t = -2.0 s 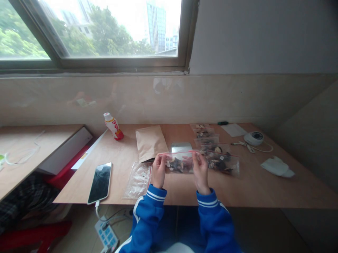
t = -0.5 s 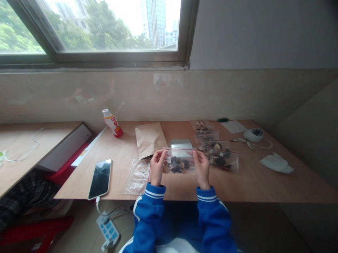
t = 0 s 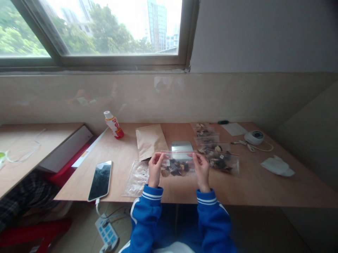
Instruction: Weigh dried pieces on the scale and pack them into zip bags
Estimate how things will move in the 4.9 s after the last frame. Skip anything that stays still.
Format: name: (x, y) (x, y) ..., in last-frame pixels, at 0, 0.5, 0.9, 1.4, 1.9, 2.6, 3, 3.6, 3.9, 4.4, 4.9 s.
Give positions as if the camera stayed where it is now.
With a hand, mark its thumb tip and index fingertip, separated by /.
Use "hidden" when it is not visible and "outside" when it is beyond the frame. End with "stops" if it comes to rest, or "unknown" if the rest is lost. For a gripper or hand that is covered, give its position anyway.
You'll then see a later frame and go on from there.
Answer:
left hand: (165, 154)/(165, 155) (164, 155)/(165, 155) (164, 156)/(164, 155) (168, 156)/(168, 155) (169, 157)/(169, 157) (162, 155)/(163, 155) (167, 158)/(167, 157) (171, 160)/(171, 159) (170, 159)/(170, 158) (173, 164)/(173, 163) (176, 165)/(176, 164)
right hand: (193, 154)/(191, 154) (197, 154)/(194, 154) (197, 154)/(195, 154) (193, 155)/(193, 155) (192, 155)/(191, 155) (190, 155)/(189, 154) (187, 156)/(186, 155) (188, 158)/(186, 155) (185, 159)/(183, 158) (184, 164)/(183, 163) (183, 163)/(181, 162)

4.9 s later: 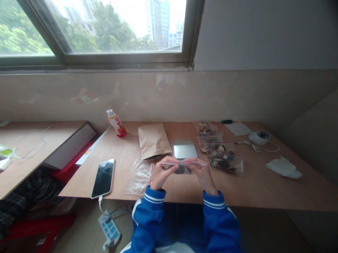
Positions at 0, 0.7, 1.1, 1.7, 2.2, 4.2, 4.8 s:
clear zip bag of dried pieces: (182, 167) (179, 166) (180, 165) (178, 165) (177, 163) (226, 164) (226, 164)
left hand: (178, 165)/(179, 164) (176, 161)/(176, 162) (175, 159)/(175, 159) (177, 160)/(177, 159) (175, 158)/(176, 157) (158, 148)/(159, 143) (156, 142)/(157, 138)
right hand: (185, 163)/(184, 162) (182, 161)/(180, 160) (184, 158)/(183, 158) (179, 159)/(179, 158) (180, 156)/(178, 157) unknown

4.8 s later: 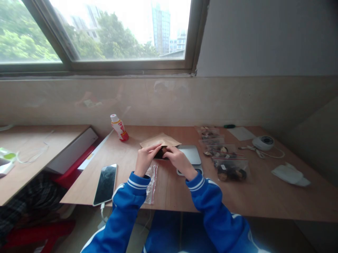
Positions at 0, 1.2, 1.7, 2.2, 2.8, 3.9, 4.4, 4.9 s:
brown kraft paper pouch: (160, 144) (160, 143) (157, 153) (157, 149) (156, 146) (157, 147) (157, 150) (155, 152)
tan dried slice: (164, 150) (190, 155) stops
left hand: (160, 148)/(162, 144) (157, 149)/(157, 145) (156, 166)/(159, 160) (153, 157)/(154, 152) (154, 152)/(155, 148) (155, 154)/(155, 150) (154, 163)/(155, 157) (152, 164)/(153, 158)
right hand: (168, 155)/(163, 158) (165, 161)/(156, 159) unknown

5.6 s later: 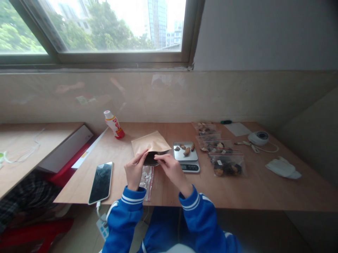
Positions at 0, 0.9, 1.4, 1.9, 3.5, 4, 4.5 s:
left hand: (147, 154)/(147, 150) (146, 149)/(146, 145) (151, 158)/(152, 152) (147, 152)/(148, 147) (148, 163)/(149, 158) (148, 161)/(149, 156) (143, 147)/(145, 143)
right hand: (161, 160)/(155, 159) (174, 152)/(169, 152) unknown

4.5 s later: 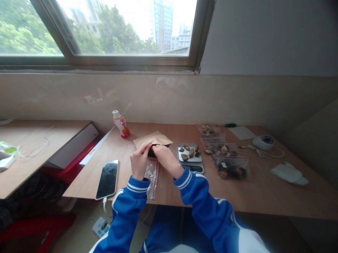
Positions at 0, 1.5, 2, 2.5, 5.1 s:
brown kraft paper pouch: (153, 142) (154, 151) (153, 150) (155, 147) (155, 147)
left hand: (150, 147)/(151, 143) (159, 163)/(161, 156) (157, 160)/(158, 155) (155, 156)/(157, 152) (154, 158)/(155, 153)

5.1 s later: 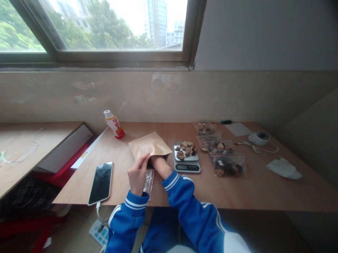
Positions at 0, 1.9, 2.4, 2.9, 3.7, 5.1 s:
brown kraft paper pouch: (149, 148) (146, 150) (151, 155) (151, 149) (150, 138) (156, 149)
left hand: (148, 159)/(149, 154) (147, 165)/(147, 159) (154, 174)/(156, 167) (152, 163)/(154, 158) (145, 159)/(142, 150) (154, 165)/(155, 159)
right hand: (147, 154)/(141, 153) (157, 168)/(149, 167) unknown

